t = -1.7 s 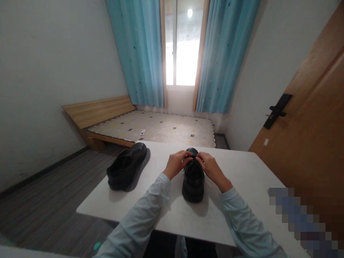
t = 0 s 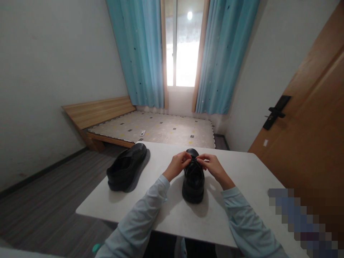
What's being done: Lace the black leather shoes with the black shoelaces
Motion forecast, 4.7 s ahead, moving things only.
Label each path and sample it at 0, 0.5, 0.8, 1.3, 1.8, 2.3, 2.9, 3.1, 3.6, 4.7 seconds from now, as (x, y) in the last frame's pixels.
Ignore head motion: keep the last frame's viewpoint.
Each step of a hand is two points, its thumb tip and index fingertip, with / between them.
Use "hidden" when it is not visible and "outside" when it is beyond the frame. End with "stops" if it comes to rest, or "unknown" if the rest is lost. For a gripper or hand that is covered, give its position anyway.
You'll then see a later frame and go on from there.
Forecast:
right hand: (196, 159)/(197, 160) (197, 159)/(199, 161) (199, 156)/(202, 161) (200, 160)/(203, 164) (199, 158)/(201, 162) (196, 159)/(199, 162) (199, 158)/(203, 162) (200, 159)/(204, 163) (200, 161)/(203, 164) (201, 160)/(198, 160)

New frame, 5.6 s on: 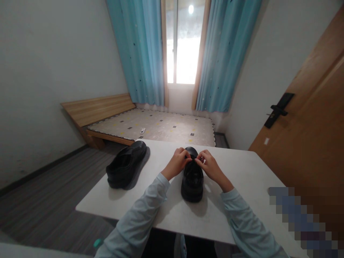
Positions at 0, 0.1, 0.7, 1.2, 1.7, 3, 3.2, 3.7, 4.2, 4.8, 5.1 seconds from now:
black shoelace: (193, 159) (193, 159) (192, 160) (193, 158) (192, 158) (192, 162) (192, 162) (191, 161) (192, 160) (199, 157) (199, 156)
left hand: (191, 159)/(190, 159) (190, 158)/(189, 158) (186, 158)/(184, 160) (191, 157)/(189, 159) (189, 153)/(186, 157) (178, 151)/(178, 154) (178, 150)/(177, 154) (179, 150)/(178, 155) (188, 155)/(188, 153) (192, 173)/(197, 171) (194, 170)/(198, 169)
right hand: (196, 159)/(197, 161) (196, 159)/(198, 161) (199, 161)/(201, 163) (195, 157)/(198, 161) (199, 154)/(202, 160) (199, 155)/(205, 161) (199, 155)/(205, 161) (199, 156)/(204, 162) (201, 153)/(201, 157) (206, 151)/(202, 154) (205, 151)/(202, 154)

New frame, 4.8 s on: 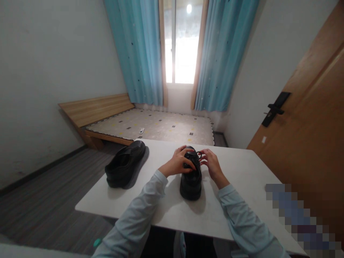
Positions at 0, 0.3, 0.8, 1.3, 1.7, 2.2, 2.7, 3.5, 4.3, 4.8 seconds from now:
black shoelace: (197, 156) (197, 155) (198, 156) (195, 155) (195, 153) (187, 154) (187, 156) (180, 147) (184, 150) (188, 157)
left hand: (191, 171)/(195, 169) (192, 168)/(196, 167) (197, 164)/(195, 164) (193, 158)/(196, 158) (196, 151)/(202, 151) (190, 152)/(192, 155) (191, 154)/(192, 158) (174, 135)/(175, 136) (176, 141)/(176, 143) (185, 151)/(179, 147)
right hand: (203, 150)/(200, 152) (203, 150)/(200, 153) (203, 150)/(199, 153) (201, 156)/(197, 148) (186, 163)/(190, 150) (187, 165)/(187, 152) (187, 165)/(187, 153) (187, 165)/(188, 154) (188, 161)/(189, 160) (192, 156)/(193, 157)

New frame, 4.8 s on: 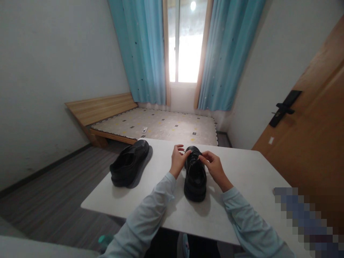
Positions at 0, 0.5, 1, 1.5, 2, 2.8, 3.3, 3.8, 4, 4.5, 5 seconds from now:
black shoelace: (194, 158) (198, 156) (200, 155) (196, 156) (196, 157) (200, 155) stops
left hand: (190, 151)/(184, 147) (201, 160)/(197, 157) (201, 158)/(197, 159) (199, 156)/(198, 155) (199, 155)/(197, 157) (200, 157)/(199, 157) (201, 162)/(199, 156) (198, 159)/(196, 158) (197, 159)/(195, 158) (199, 161)/(198, 156) (195, 155)/(194, 153)
right hand: (199, 157)/(200, 158) (199, 156)/(199, 156) (202, 154)/(203, 154) (197, 159)/(194, 160) (196, 160)/(195, 160) (201, 156)/(201, 155) (202, 155)/(202, 154) (202, 154)/(203, 155) (203, 154)/(204, 155) (206, 153)/(206, 155) (206, 154)/(207, 155)

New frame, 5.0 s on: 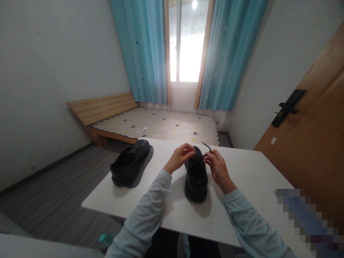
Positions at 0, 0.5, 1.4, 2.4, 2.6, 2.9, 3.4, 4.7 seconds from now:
black shoelace: (200, 156) (198, 157) (198, 158) (196, 162) stops
left hand: (195, 154)/(195, 152) (192, 152)/(192, 153) (186, 143)/(186, 149) (183, 142)/(183, 149) (184, 142)/(182, 149) (185, 143)/(182, 149) (194, 153)/(191, 154) (195, 159)/(193, 160)
right hand: (207, 153)/(208, 154) (208, 152)/(209, 154) (211, 151)/(212, 153) (209, 153)/(211, 156) (209, 154)/(211, 157) (208, 155)/(211, 158) (211, 153)/(216, 150) (204, 163)/(200, 171)

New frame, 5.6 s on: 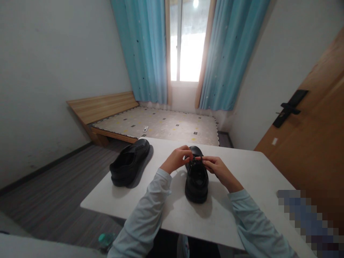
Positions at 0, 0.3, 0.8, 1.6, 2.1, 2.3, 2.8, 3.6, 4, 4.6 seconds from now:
left hand: (189, 159)/(192, 161) (190, 157)/(193, 161) (190, 156)/(193, 156) (198, 158)/(198, 158) (198, 160)/(197, 160) (198, 160)/(197, 160) (196, 160)/(196, 160) (191, 161)/(192, 162) stops
right hand: (202, 161)/(196, 159) (201, 160)/(196, 158) (201, 159)/(196, 157) (200, 160)/(196, 156) (199, 160)/(196, 156) (200, 161)/(198, 159) (199, 160)/(201, 162) (204, 160)/(206, 163) (204, 162)/(207, 164) (206, 164)/(208, 166)

